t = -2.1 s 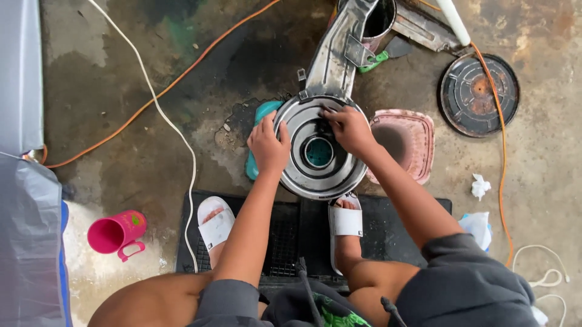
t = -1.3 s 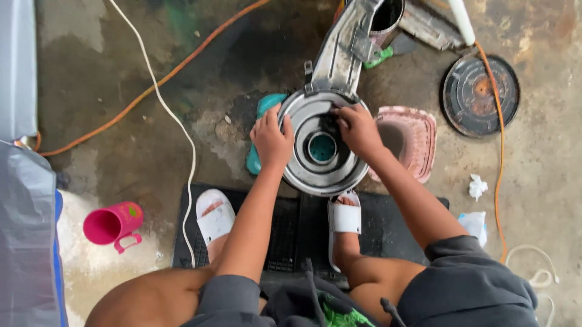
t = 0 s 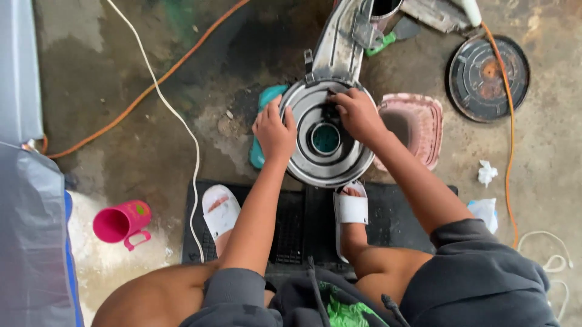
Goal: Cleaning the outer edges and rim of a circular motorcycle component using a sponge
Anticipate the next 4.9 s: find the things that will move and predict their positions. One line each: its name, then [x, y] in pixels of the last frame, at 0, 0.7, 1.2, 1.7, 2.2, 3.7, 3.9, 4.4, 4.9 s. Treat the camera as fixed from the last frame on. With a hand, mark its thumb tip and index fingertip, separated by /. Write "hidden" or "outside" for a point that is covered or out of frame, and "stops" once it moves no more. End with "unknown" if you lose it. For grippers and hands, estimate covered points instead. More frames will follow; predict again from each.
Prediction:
small dark scouring sponge: [331, 97] [345, 107] [330, 100] [339, 110] [343, 107] [341, 103] [342, 100] [332, 95] [340, 100]
right hand: [337, 107]/[331, 100] [348, 116]/[345, 113] [336, 108]/[332, 105] [346, 118]/[343, 114] [348, 116]/[347, 112] [344, 112]/[342, 109] [344, 109]/[342, 105] [338, 103]/[334, 100] [342, 110]/[342, 108]

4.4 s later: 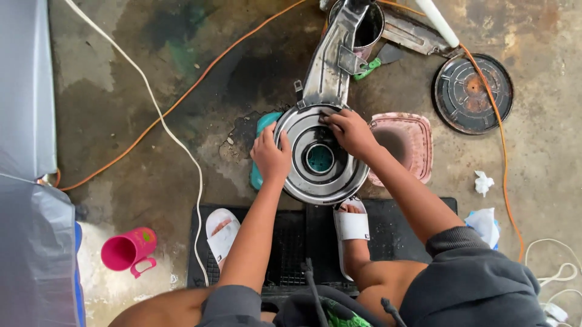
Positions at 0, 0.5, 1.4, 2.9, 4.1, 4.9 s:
small dark scouring sponge: [324, 118] [331, 122] [324, 117] [328, 124] [357, 138] [359, 121]
right hand: [329, 125]/[326, 122] [334, 130]/[334, 129] [330, 126]/[328, 123] [335, 131]/[332, 129] [358, 147]/[360, 144] [357, 135]/[357, 121]

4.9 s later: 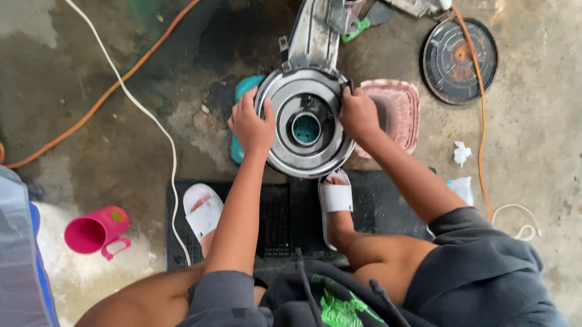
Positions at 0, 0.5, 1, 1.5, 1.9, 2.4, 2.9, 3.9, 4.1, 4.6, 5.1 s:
small dark scouring sponge: [347, 88] [342, 96] [341, 100] [353, 86] [344, 96] [356, 83] [340, 94] [349, 80] [337, 89] [333, 95] [342, 111]
right hand: [345, 103]/[346, 88] [341, 110]/[342, 101] [341, 114]/[341, 100] [350, 105]/[352, 88] [342, 117]/[344, 95] [350, 106]/[355, 84] [340, 117]/[339, 93] [347, 107]/[349, 76] [340, 114]/[336, 87] [339, 126]/[333, 93] [343, 143]/[345, 114]

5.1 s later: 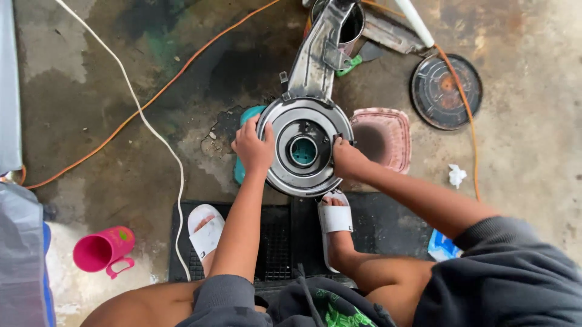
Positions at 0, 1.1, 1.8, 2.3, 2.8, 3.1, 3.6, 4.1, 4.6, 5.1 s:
small dark scouring sponge: [337, 138] [335, 155] [325, 158] [334, 153] [329, 145] [336, 153] [335, 154] [336, 149] [328, 147] [342, 149]
right hand: [339, 167]/[340, 140] [327, 176]/[337, 156] [320, 177]/[327, 158] [324, 176]/[333, 154] [321, 166]/[330, 145] [327, 171]/[340, 152] [325, 175]/[338, 155] [329, 170]/[338, 150] [324, 166]/[328, 146] [334, 167]/[345, 149]

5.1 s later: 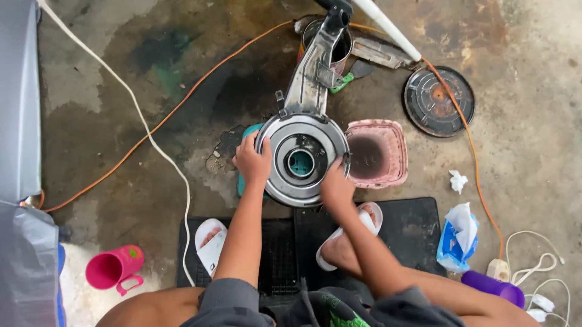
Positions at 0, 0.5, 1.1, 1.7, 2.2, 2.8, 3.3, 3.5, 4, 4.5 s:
small dark scouring sponge: [340, 158] [334, 159] [336, 142] [345, 129] [348, 123] [338, 133] [333, 134] [335, 133] [337, 128] [334, 127]
right hand: [334, 176]/[343, 158] [331, 181]/[337, 159] [334, 164]/[337, 142] [335, 147]/[346, 129] [335, 143]/[348, 125] [332, 164]/[339, 131] [322, 160]/[335, 128] [324, 154]/[339, 122] [327, 149]/[340, 119] [324, 149]/[335, 122]

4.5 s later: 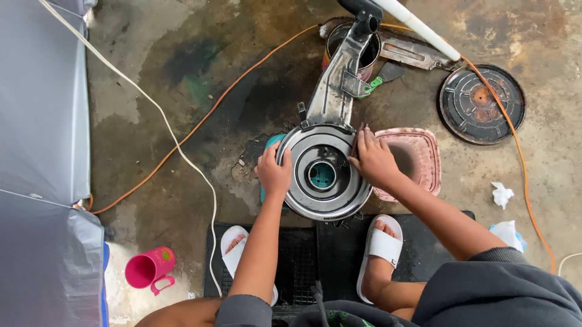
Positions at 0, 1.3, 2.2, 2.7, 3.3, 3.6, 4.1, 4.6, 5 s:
small dark scouring sponge: [358, 137] [365, 132] [366, 133] [368, 133] [369, 138] [368, 140] [374, 136] [372, 134] [374, 142]
right hand: [347, 159]/[359, 132] [352, 155]/[367, 130] [351, 156]/[368, 133] [354, 155]/[369, 132] [353, 165]/[370, 142] [353, 166]/[369, 142] [356, 161]/[373, 140] [356, 159]/[372, 138] [358, 166]/[374, 145]

